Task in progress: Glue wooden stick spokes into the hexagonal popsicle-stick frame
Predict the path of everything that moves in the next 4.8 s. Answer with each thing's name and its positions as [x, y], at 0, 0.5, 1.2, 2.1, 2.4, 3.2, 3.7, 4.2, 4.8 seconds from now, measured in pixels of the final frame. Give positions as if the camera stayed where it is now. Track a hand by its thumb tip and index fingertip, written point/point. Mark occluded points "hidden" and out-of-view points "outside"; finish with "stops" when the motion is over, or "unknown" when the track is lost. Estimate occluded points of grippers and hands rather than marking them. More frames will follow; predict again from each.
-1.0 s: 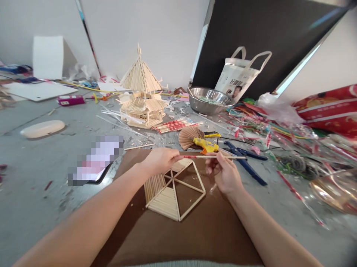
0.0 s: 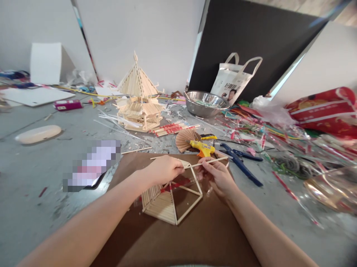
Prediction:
thin wooden stick: [201, 164] [181, 143] [182, 151] [181, 161] [174, 157] [158, 134] [168, 132] [200, 149] [205, 147]
blue cutting pliers: [240, 160] [240, 160] [240, 157] [255, 145] [257, 146] [256, 148] [251, 146] [230, 150] [224, 151]
left hand: [184, 170]/[179, 177] [171, 150]/[169, 156] [176, 166]/[167, 160] [171, 180]/[164, 166] [164, 164]/[154, 160] [159, 143]/[159, 150] [164, 143]/[161, 149] [186, 159]/[183, 162] [194, 170]/[191, 175]
right hand: [204, 162]/[202, 163] [221, 154]/[220, 152] [237, 162]/[240, 159] [249, 147]/[248, 148] [244, 151]/[250, 151] [242, 154]/[247, 150] [240, 154]/[243, 150] [227, 161]/[224, 153] [225, 163]/[220, 159]

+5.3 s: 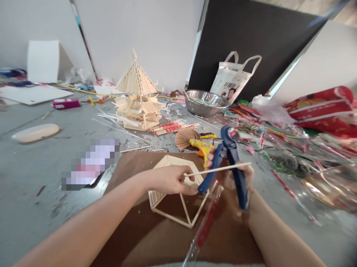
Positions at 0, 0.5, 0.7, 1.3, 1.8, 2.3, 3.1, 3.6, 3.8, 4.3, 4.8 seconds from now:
hexagonal wooden stick frame: [177, 197] [177, 197] [177, 197] [175, 191] [175, 189] [172, 183] [170, 174] stops
thin wooden stick: [215, 170] [174, 141] [176, 142] [203, 165] [205, 172] [195, 147] [189, 181] [186, 187] [185, 190] [184, 191] [183, 193]
blue cutting pliers: [228, 158] [239, 152] [235, 158] [239, 163] stops
left hand: [196, 190]/[192, 181] [163, 147]/[159, 153] [166, 150]/[164, 156] [177, 175]/[175, 176] [184, 182]/[182, 185] [183, 164]/[179, 167] [189, 181]/[184, 184] [181, 192]/[179, 194] [179, 196]/[176, 197] [176, 196]/[174, 198] [175, 197]/[172, 198]
right hand: [234, 162]/[221, 154] [229, 155]/[243, 149] [224, 158]/[238, 156] [193, 190]/[194, 186] [189, 173]/[186, 168] [184, 182]/[184, 183] [196, 180]/[193, 180] [196, 183]/[193, 184] [195, 185]/[193, 186] [193, 187]/[191, 189] [192, 190]/[191, 192]

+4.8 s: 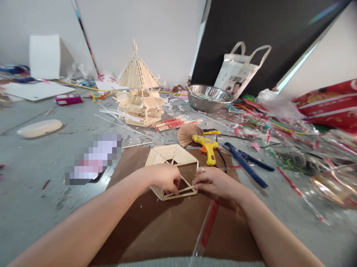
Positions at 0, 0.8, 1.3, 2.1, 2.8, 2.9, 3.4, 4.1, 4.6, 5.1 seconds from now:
thin wooden stick: [186, 189] [185, 193] [185, 193] [186, 190] [193, 168] [193, 167] [192, 140] [191, 130] stops
blue cutting pliers: [244, 159] [244, 159] [244, 159] [244, 159] [244, 159] [244, 159] [241, 158] [226, 140] [231, 141] [234, 144]
left hand: [177, 193]/[174, 194] [176, 195]/[172, 195] [176, 196]/[173, 194] [180, 192]/[175, 192] [191, 172]/[185, 175] [190, 171]/[184, 175] [179, 147]/[177, 156] [180, 143]/[181, 147] [181, 145]/[182, 151] [180, 145]/[181, 153]
right hand: [195, 186]/[193, 188] [196, 192]/[193, 192] [197, 191]/[194, 193] [198, 188]/[196, 193] [198, 174]/[192, 174] [197, 174]/[192, 173] [234, 160]/[244, 163] [224, 157]/[219, 146] [227, 161]/[221, 145] [228, 172]/[228, 168]

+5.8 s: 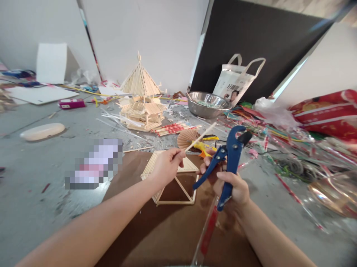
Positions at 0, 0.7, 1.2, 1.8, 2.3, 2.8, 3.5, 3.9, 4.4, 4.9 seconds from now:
thin wooden stick: [197, 140] [196, 134] [201, 146] [203, 149] [203, 147] [203, 149] [204, 151] [202, 148] [201, 148] [202, 151]
blue cutting pliers: [229, 158] [203, 164] [198, 167] [198, 167] [198, 167] [198, 168] [197, 170] [197, 166] [198, 169] [198, 170]
left hand: [185, 153]/[185, 163] [183, 150]/[181, 160] [185, 157]/[183, 166] [186, 159]/[184, 168] [187, 158]/[187, 165] [188, 160]/[190, 165] [186, 163]/[185, 169] [186, 157]/[187, 162] [187, 159]/[187, 167] [187, 162]/[185, 169]
right hand: [219, 173]/[207, 155] [204, 176]/[201, 156] [202, 179]/[196, 159] [202, 180]/[197, 162] [202, 180]/[199, 171] [202, 181]/[197, 164] [201, 184]/[197, 172] [201, 180]/[198, 173] [202, 183]/[197, 169] [202, 184]/[198, 175]

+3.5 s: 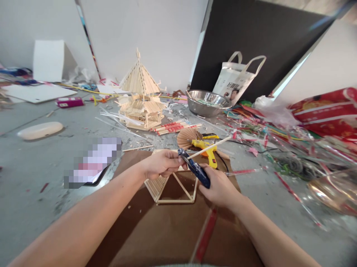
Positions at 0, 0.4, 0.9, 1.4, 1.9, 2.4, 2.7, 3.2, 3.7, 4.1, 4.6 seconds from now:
thin wooden stick: [204, 150] [203, 147] [202, 146] [203, 149] [199, 149] [197, 150] [199, 146] [200, 147] [200, 148] [199, 149] [180, 161]
blue cutting pliers: [197, 169] [197, 165] [198, 168] [198, 169] [197, 169] [195, 168] [196, 166] [199, 169] [198, 169] [197, 168] [208, 163]
right hand: [201, 182]/[197, 170] [201, 179]/[198, 172] [202, 181]/[197, 168] [202, 183]/[198, 174] [201, 183]/[198, 180] [200, 183]/[198, 182] [200, 183]/[198, 180] [202, 184]/[196, 174] [203, 183]/[199, 179] [200, 182]/[198, 181] [204, 173]/[201, 167]

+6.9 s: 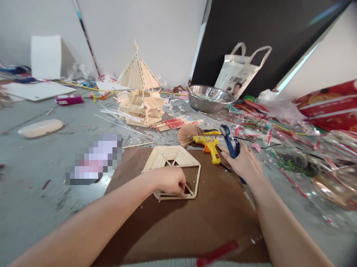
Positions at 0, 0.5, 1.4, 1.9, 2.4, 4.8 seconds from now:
thin wooden stick: [175, 196] [177, 195] [175, 196] [176, 195] [177, 189] [170, 144]
blue cutting pliers: [231, 145] [233, 149] [238, 153] [246, 157] stops
yellow hot glue gun: [210, 146] [210, 146] [210, 146] [209, 144] [219, 136] hidden
left hand: [185, 197]/[182, 196] [188, 196]/[185, 194] [187, 197]/[185, 196] [186, 197]/[184, 196] [186, 189]/[184, 188] [170, 140]/[169, 141]
right hand: [223, 151]/[236, 143] [225, 152]/[240, 150] [227, 152]/[244, 152] [214, 153]/[215, 156] [216, 152]/[218, 144] unknown

